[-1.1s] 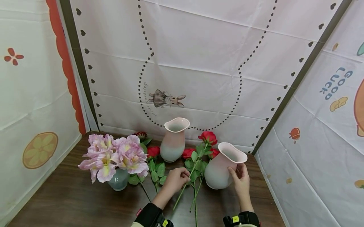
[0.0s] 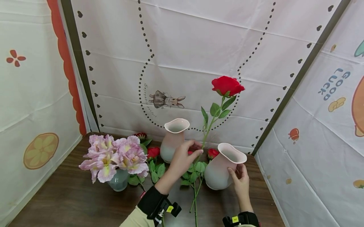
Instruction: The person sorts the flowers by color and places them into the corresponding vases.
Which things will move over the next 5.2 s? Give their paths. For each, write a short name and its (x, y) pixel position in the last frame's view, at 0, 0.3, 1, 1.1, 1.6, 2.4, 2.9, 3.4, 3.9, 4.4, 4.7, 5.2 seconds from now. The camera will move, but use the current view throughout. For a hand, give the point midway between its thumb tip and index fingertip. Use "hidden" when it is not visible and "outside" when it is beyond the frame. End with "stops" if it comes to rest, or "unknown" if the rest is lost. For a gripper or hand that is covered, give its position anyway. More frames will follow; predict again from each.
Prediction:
red rose: (221, 106) (230, 97) (233, 90) (236, 94) (243, 100) (252, 153) stops
red rose: (190, 173) (190, 173) (190, 173) (190, 173) (190, 173) (190, 173) (190, 173) (190, 173) (190, 173) (190, 165) (191, 165) (199, 162)
left hand: (195, 148) (202, 140) (217, 130) (218, 131) (222, 138) (211, 143) (199, 153) (192, 175) (187, 190) (187, 194) (185, 192) (189, 182)

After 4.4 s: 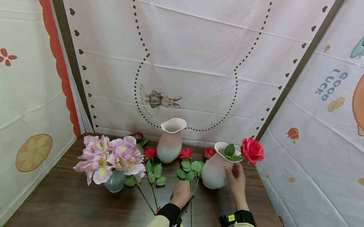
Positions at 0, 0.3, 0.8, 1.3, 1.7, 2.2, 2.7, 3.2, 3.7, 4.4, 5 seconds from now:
red rose: (187, 165) (188, 165) (197, 162) (204, 129) (222, 99) (241, 92) (250, 96) (252, 101) (238, 121) (230, 139) (230, 139)
left hand: (184, 193) (182, 192) (186, 182) (191, 159) (205, 139) (217, 132) (223, 133) (225, 137) (224, 142) (208, 151) (197, 164)

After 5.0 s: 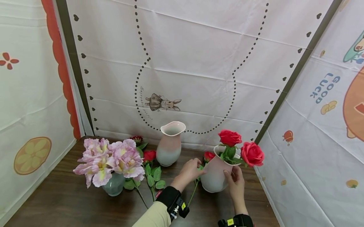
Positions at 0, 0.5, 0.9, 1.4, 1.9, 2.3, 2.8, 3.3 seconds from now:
red rose: (208, 158) (208, 158) (208, 158) (207, 159) (207, 160) (204, 163) (206, 152) (208, 125)
left hand: (196, 167) (191, 180) (187, 192) (187, 191) (184, 190) (183, 190) (186, 182) (192, 159)

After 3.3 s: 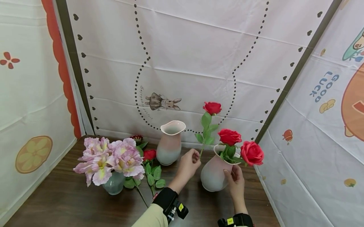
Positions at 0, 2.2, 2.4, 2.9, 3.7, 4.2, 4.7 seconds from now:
red rose: (208, 124) (236, 122) (233, 125) (227, 132) (217, 142) (240, 151) (238, 155)
left hand: (192, 158) (214, 146) unknown

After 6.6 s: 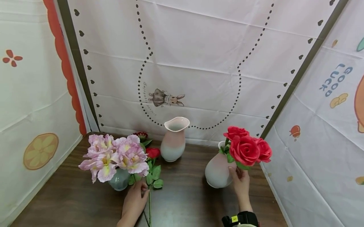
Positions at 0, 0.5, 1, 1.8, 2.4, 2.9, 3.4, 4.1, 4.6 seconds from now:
red rose: (152, 165) (152, 165) (153, 162) (169, 145) (197, 96) (213, 94) (225, 103) (232, 113) (204, 125)
left hand: (142, 188) (145, 201) (144, 198) (159, 185) (195, 141) (212, 131) (218, 136) (218, 143) (212, 144)

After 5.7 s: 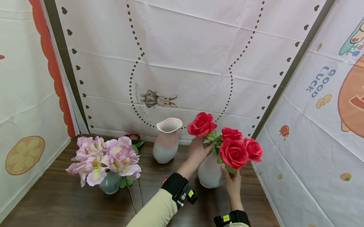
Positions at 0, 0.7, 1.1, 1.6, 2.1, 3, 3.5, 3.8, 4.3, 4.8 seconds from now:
left hand: (206, 137) (202, 145) (190, 145) (169, 142) (157, 136) stops
right hand: (218, 163) (218, 164) (218, 164) (218, 163) (218, 163) (218, 164) (192, 178) (157, 183) (137, 192) (143, 196)

